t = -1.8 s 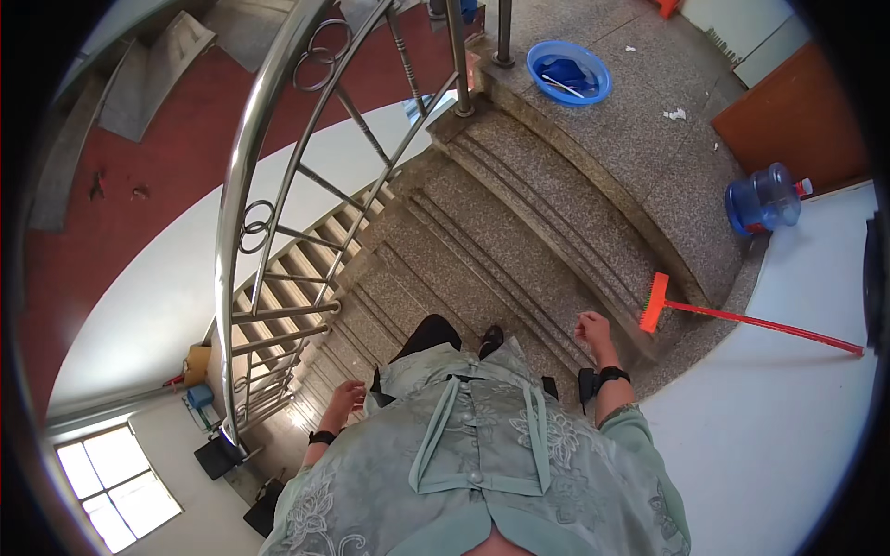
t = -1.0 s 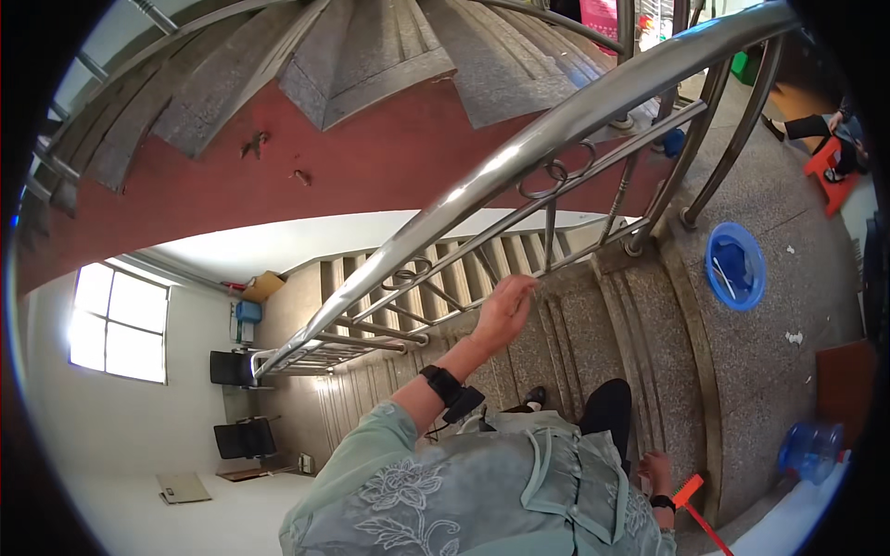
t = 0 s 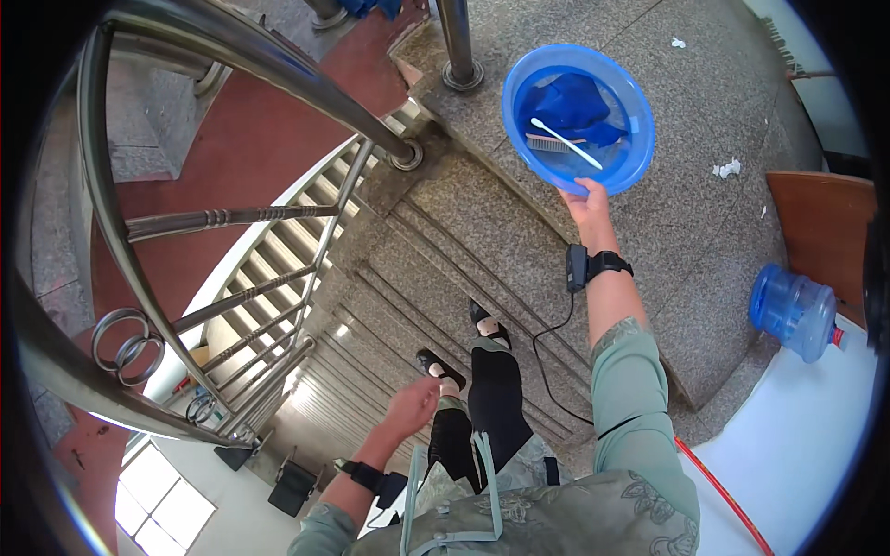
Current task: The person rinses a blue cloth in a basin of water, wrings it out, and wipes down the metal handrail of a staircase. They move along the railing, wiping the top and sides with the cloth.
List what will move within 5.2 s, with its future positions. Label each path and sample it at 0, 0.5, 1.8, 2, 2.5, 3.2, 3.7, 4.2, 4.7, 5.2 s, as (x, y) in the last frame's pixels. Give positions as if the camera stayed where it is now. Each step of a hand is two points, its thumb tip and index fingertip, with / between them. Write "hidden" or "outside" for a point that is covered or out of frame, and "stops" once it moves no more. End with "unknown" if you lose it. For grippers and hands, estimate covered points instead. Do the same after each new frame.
blue plastic basin: (578, 120) (558, 158) (472, 232) stops
blue cloth: (572, 108) (572, 108) (572, 108) (572, 108) (463, 220) (449, 242) (454, 225) (444, 229) (449, 262) (463, 250)
left hand: (435, 398)/(440, 386) (457, 291)/(450, 273) (449, 285)/(436, 262) (442, 279)/(435, 268) (448, 253)/(442, 228) (445, 227)/(455, 231) (416, 230)/(434, 235) (430, 237)/(445, 245) (448, 238)/(462, 241) (463, 250)/(467, 240)
right hand: (575, 176)/(573, 168) (568, 226)/(568, 207) (503, 277)/(505, 265) (520, 267)/(530, 256) (475, 245)/(480, 223) (447, 239)/(447, 255) (471, 204)/(481, 205) (461, 248)/(456, 231) (439, 264)/(442, 246) (471, 221)/(465, 229)

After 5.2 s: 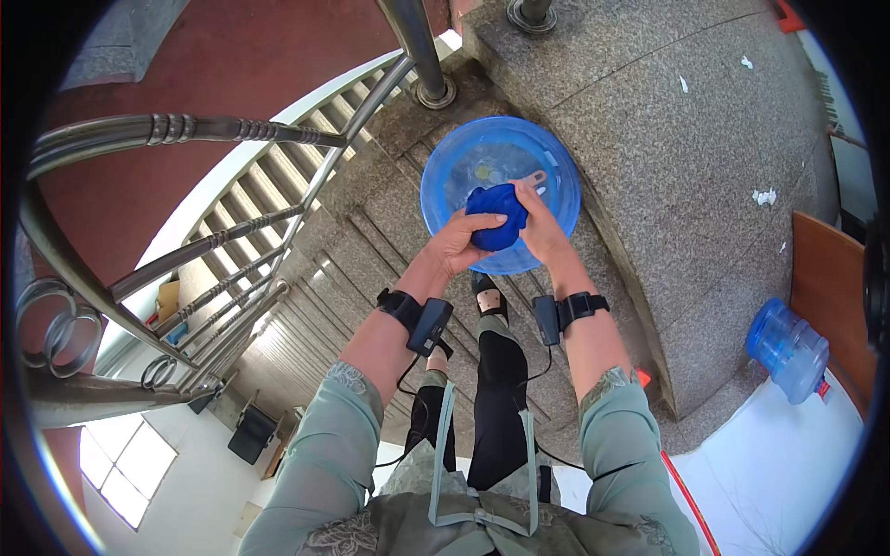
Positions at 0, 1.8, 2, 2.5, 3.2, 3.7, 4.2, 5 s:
blue cloth: (495, 215) hidden hidden (332, 331) (209, 476) (191, 477) (173, 509) hidden
left hand: (503, 217)/(503, 204) (514, 253)/(514, 242) (520, 257)/(520, 242) (291, 376)/(317, 331) (192, 481)/(190, 470) (170, 484)/(176, 477) outside/(153, 553) unknown
right hand: (514, 183)/(501, 190) (512, 186)/(523, 196) (522, 186)/(533, 200) (315, 309)/(330, 264) (211, 511)/(210, 479) (205, 510)/(176, 480) (225, 516)/(190, 464) unknown

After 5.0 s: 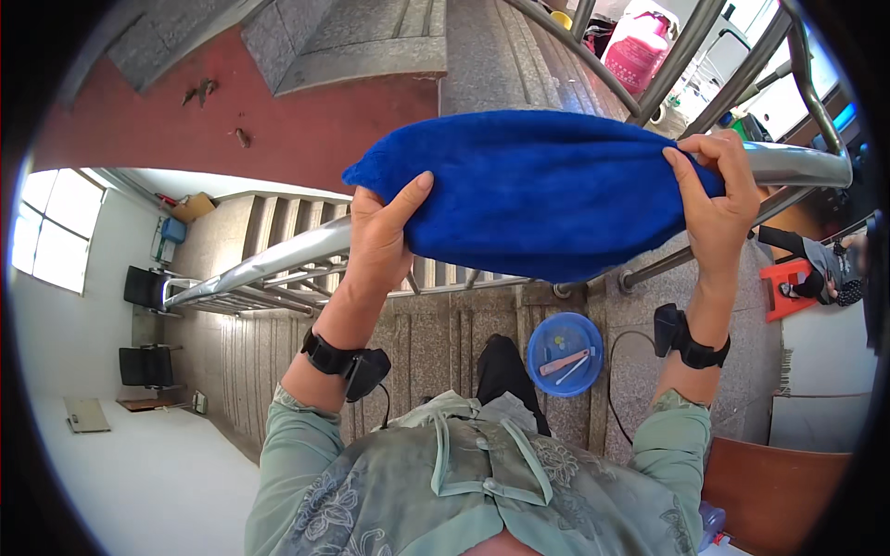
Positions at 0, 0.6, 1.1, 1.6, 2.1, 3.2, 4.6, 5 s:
blue cloth: (535, 192) (545, 185) (536, 185) (429, 210) (417, 212) (633, 171) (788, 189) (741, 165)
left hand: (411, 188)/(410, 168) (521, 186)/(520, 147) (533, 215)/(526, 156) (417, 226)/(412, 187) (391, 220)/(385, 193) (596, 206)/(600, 141) (813, 180)/(804, 153) (728, 192)/(726, 142)
right hand: (656, 172)/(674, 164) (597, 158)/(585, 133) (556, 160)/(568, 139) (432, 196)/(448, 172) (402, 217)/(418, 183) (625, 166)/(639, 134) unknown

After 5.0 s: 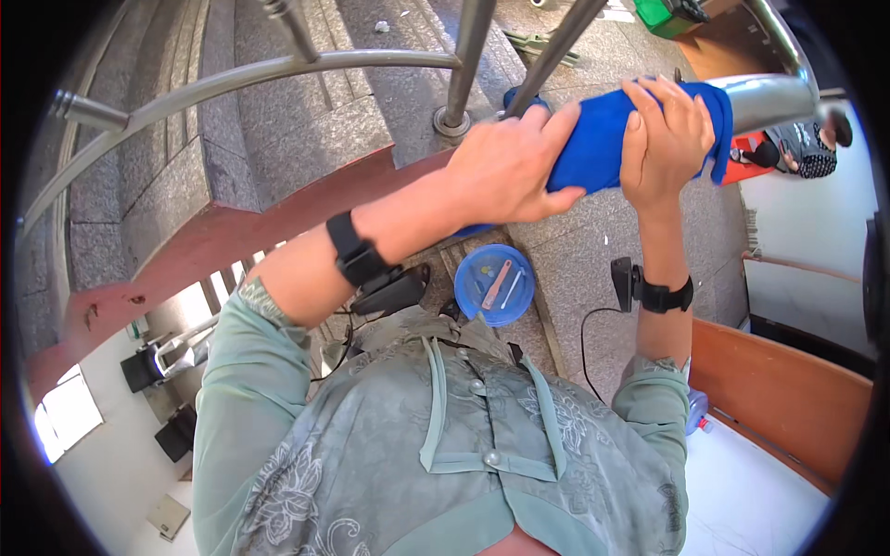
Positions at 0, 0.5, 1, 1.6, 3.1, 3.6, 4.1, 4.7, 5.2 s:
blue cloth: (601, 142) (491, 184) (432, 219) (315, 273) (273, 297) (308, 271) (422, 215) (579, 135) (553, 157)
left hand: (574, 192)/(572, 108) (471, 234)/(453, 159) (412, 230)/(381, 196) (289, 285)/(281, 269) (249, 298)/(240, 321) (281, 273)/(265, 276) (399, 218)/(371, 203) (643, 163)/(608, 83) (553, 205)/(513, 140)
right hand: (638, 112)/(634, 82) (512, 159)/(515, 108) (479, 207)/(449, 156) (348, 273)/(316, 229) (290, 308)/(251, 293) (341, 281)/(290, 264) (466, 213)/(428, 159) (678, 84)/(674, 61) (623, 114)/(625, 80)

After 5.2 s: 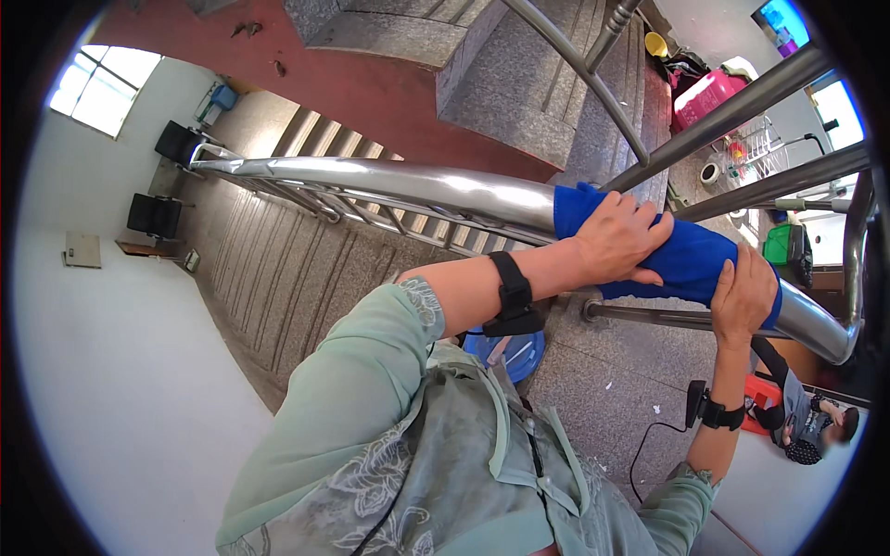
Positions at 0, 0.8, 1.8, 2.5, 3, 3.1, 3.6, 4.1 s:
blue cloth: (673, 254) (455, 187) (344, 175) (314, 171) (299, 171) (298, 170) (298, 167) (316, 168)
left hand: (650, 284)/(663, 222) (430, 177)/(436, 165) (330, 165)/(333, 156) (302, 160)/(307, 155) (288, 157)/(289, 156) (288, 155)/(287, 153) (290, 159)/(275, 172) (312, 167)/(311, 183)
right hand: (728, 262)/(742, 244) (478, 215)/(495, 165) (357, 191)/(367, 160) (319, 186)/(330, 152) (300, 183)/(311, 153) (299, 183)/(309, 154) (305, 182)/(300, 152) (334, 186)/(317, 150)

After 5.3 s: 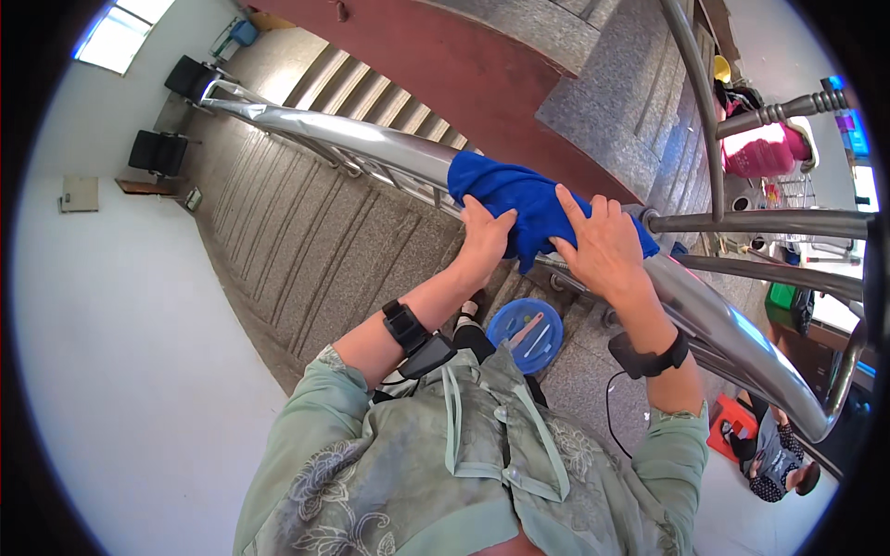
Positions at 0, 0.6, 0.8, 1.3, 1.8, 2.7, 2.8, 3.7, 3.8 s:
blue cloth: (535, 208) (478, 182) (485, 185) (666, 280) (752, 351) (731, 319) (721, 317) (685, 331) (680, 331)
left hand: (510, 208)/(480, 194) (465, 149)/(464, 146) (481, 154)/(478, 155) (649, 288)/(660, 242) (738, 374)/(776, 345) (714, 348)/(737, 378) (703, 347)/(727, 373) (683, 341)/(699, 318) (679, 337)/(695, 314)
right hand: (555, 242)/(561, 184) (474, 175)/(506, 176) (487, 183)/(520, 183) (668, 295)/(701, 271) (781, 363)/(799, 353) (725, 330)/(729, 331) (717, 325)/(721, 324) (709, 321)/(727, 329) (704, 319)/(720, 326)

